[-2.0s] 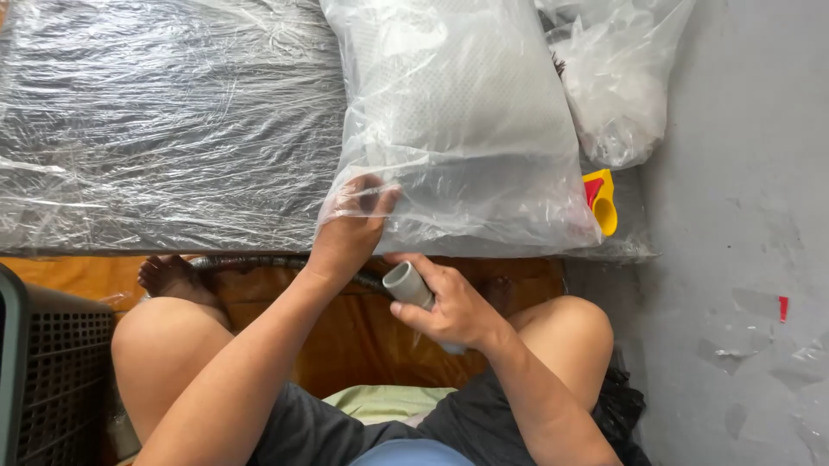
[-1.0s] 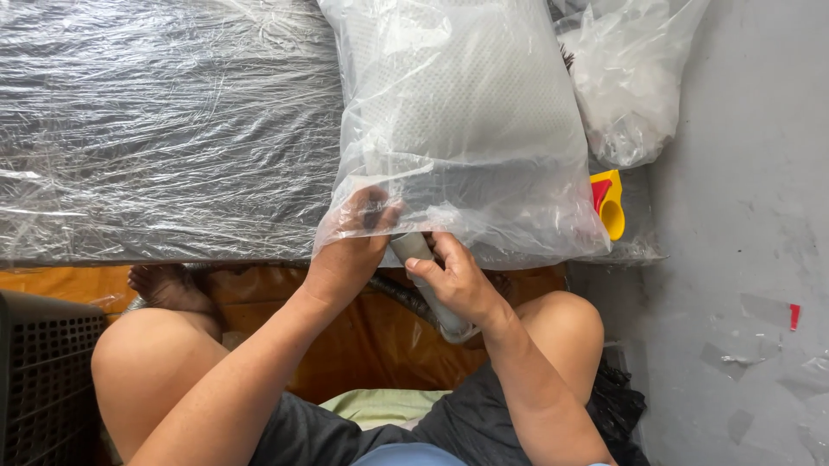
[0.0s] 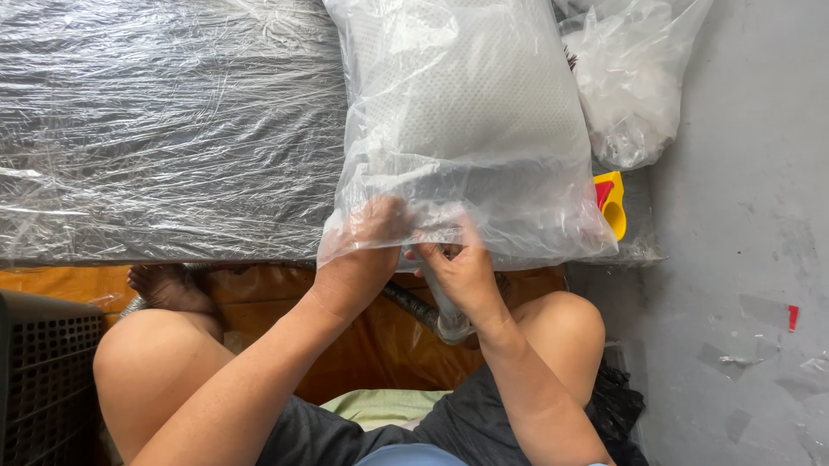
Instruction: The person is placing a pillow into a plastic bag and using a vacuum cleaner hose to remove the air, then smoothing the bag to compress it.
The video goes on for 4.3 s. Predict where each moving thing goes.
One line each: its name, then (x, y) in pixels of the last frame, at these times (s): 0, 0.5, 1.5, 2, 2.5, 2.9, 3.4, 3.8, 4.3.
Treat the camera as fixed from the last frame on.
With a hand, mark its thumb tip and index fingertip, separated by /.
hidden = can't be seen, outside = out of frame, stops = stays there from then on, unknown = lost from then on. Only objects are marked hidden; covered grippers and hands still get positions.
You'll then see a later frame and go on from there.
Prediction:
white pillow in clear plastic bag: (464, 127) (463, 124) (468, 122) (468, 123) (470, 124) (467, 122) (469, 104) (476, 98) (477, 92)
gray vacuum hose with nozzle: (444, 298) (442, 297) (420, 311) (417, 307) (423, 298) (419, 294) (418, 300) stops
left hand: (400, 224)/(405, 202) (395, 236)/(395, 221) (441, 257)/(408, 214) (387, 273)/(430, 247) (392, 260)/(432, 236) (382, 276)/(419, 257) (382, 249)/(421, 232) (392, 244)/(424, 223) (397, 251)/(418, 222)
right hand: (410, 233)/(423, 222) (411, 241)/(418, 232) (456, 208)/(436, 206) (422, 249)/(423, 257) (442, 234)/(416, 257) (452, 219)/(406, 254) (437, 218)/(434, 234) (434, 207)/(415, 246) (426, 209)/(402, 220)

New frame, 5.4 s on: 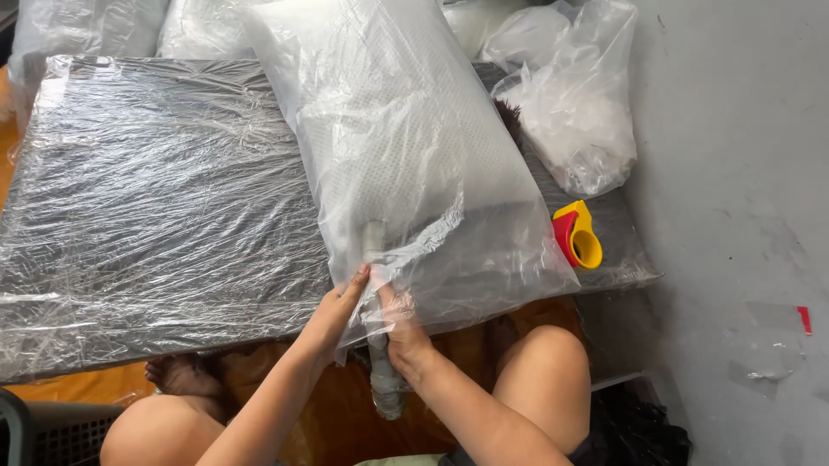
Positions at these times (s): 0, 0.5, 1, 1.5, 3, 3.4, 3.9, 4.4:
gray vacuum hose with nozzle: (382, 362) (384, 364) (381, 362) (386, 361) (396, 350) stops
left hand: (378, 257)/(369, 287) (368, 271)/(362, 274) (368, 269)/(372, 282) (398, 279)/(372, 285) (425, 293)/(403, 291) (411, 298)/(396, 296) stops
right hand: (374, 275)/(364, 281) (373, 279)/(369, 266) (388, 265)/(371, 277) (399, 261)/(406, 263) (400, 319)/(401, 312) (464, 294)/(466, 275) (460, 240)/(473, 228) (486, 201)/(502, 200)

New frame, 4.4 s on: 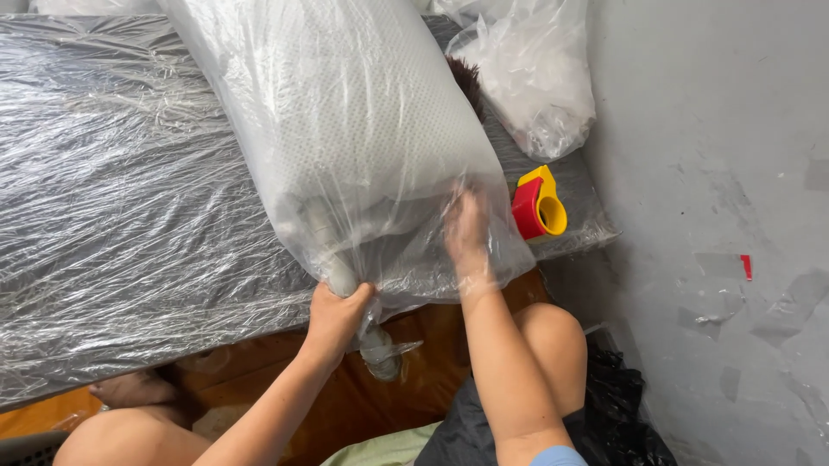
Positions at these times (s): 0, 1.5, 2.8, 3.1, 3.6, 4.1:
white pillow in clear plastic bag: (356, 129) (345, 130) (307, 103) (306, 93) (309, 88) (300, 92)
gray vacuum hose with nozzle: (372, 337) (380, 333) (345, 346) (345, 345) (350, 344) (348, 362)
left hand: (381, 288)/(364, 287) (392, 261)/(363, 263) (353, 265)/(330, 253) (367, 267)/(340, 252) (350, 267)/(324, 259) (331, 285)/(307, 259)
right hand: (451, 174)/(467, 171) (393, 299)/(378, 291) (337, 249)/(329, 252) (274, 264)/(303, 253) (271, 262)/(290, 247) (278, 259)/(279, 272)

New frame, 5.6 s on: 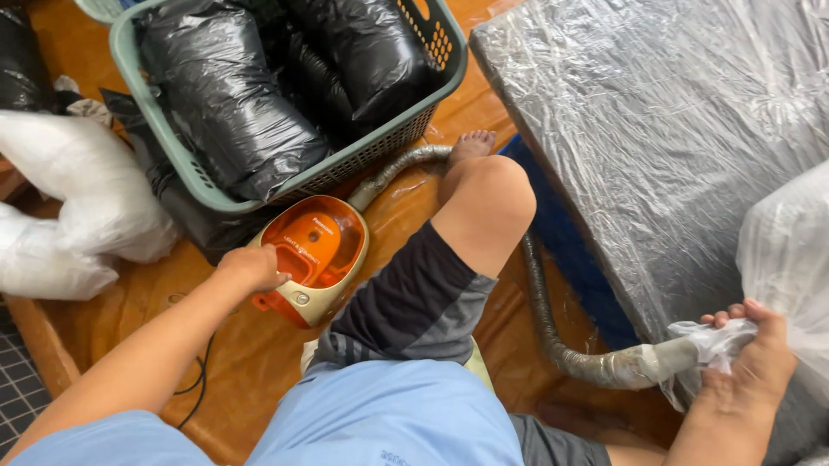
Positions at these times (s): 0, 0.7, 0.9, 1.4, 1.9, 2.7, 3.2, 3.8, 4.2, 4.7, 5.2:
white pillow in clear plastic bag: (797, 265) outside outside outside outside outside outside outside outside outside outside
gray vacuum hose with nozzle: (654, 361) (630, 356) (622, 366) (620, 400) (606, 389) (615, 374) stops
left hand: (295, 275)/(269, 260) (302, 301)/(272, 282) unknown
right hand: (747, 302)/(753, 316) (722, 297)/(723, 300) (701, 302)/(702, 312) (686, 336)/(702, 326) (653, 326)/(683, 322) (645, 309)/(677, 307) (648, 314)/(674, 310) (643, 313)/(663, 307) stops

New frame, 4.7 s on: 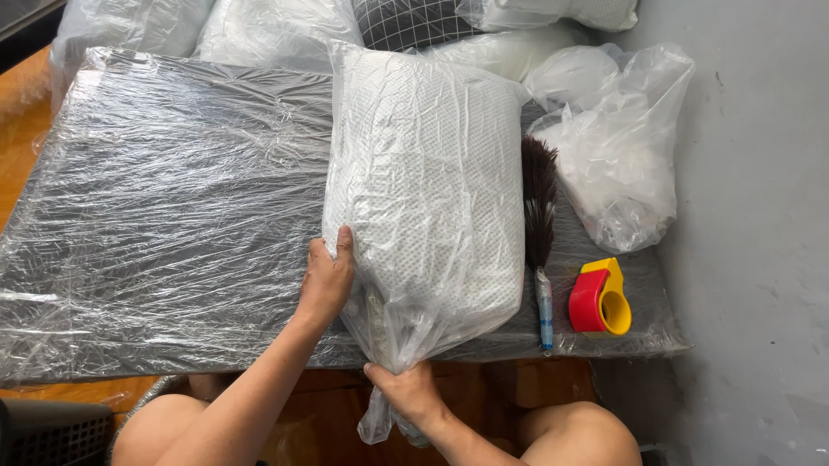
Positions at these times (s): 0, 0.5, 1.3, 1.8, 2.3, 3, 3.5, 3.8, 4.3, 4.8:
white pillow in clear plastic bag: (425, 201) (424, 202) (425, 203) (426, 203) (426, 204) (427, 205) (428, 206) (433, 210) (430, 214) (425, 228)
gray vacuum hose with nozzle: (411, 431) (411, 431) (411, 431) (411, 432) (412, 433) (412, 432) (411, 433) (417, 440) (416, 444) (398, 392)
left hand: (344, 229)/(330, 244) (346, 230)/(329, 244) (348, 232)/(331, 245) (349, 232)/(332, 246) (351, 233)/(335, 248) (353, 233)/(337, 248) (357, 234)/(346, 255) (358, 229)/(342, 265) (413, 250)/(379, 199) (446, 277)/(432, 218)
right hand: (367, 363)/(379, 333) (367, 364)/(378, 335) (369, 363)/(381, 336) (369, 363)/(380, 337) (368, 363)/(381, 336) (370, 362)/(383, 334) (373, 363)/(384, 334) (387, 375)/(393, 353) (387, 387)/(392, 361) (386, 418)/(404, 376)

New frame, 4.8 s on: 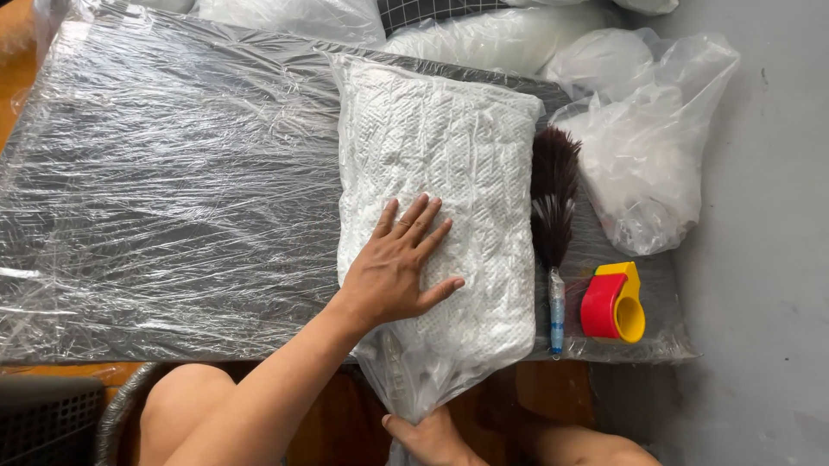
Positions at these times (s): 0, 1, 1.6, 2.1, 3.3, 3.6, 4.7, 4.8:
gray vacuum hose with nozzle: (399, 388) (403, 451) stops
left hand: (463, 282)/(451, 215) (452, 271)/(442, 213) stops
right hand: (386, 416)/(406, 372) (387, 405)/(411, 381) (384, 401)/(400, 370) (379, 403)/(395, 371) (377, 404)/(394, 372) (378, 403)/(392, 377) (384, 401)/(393, 385) (384, 401)/(394, 390)

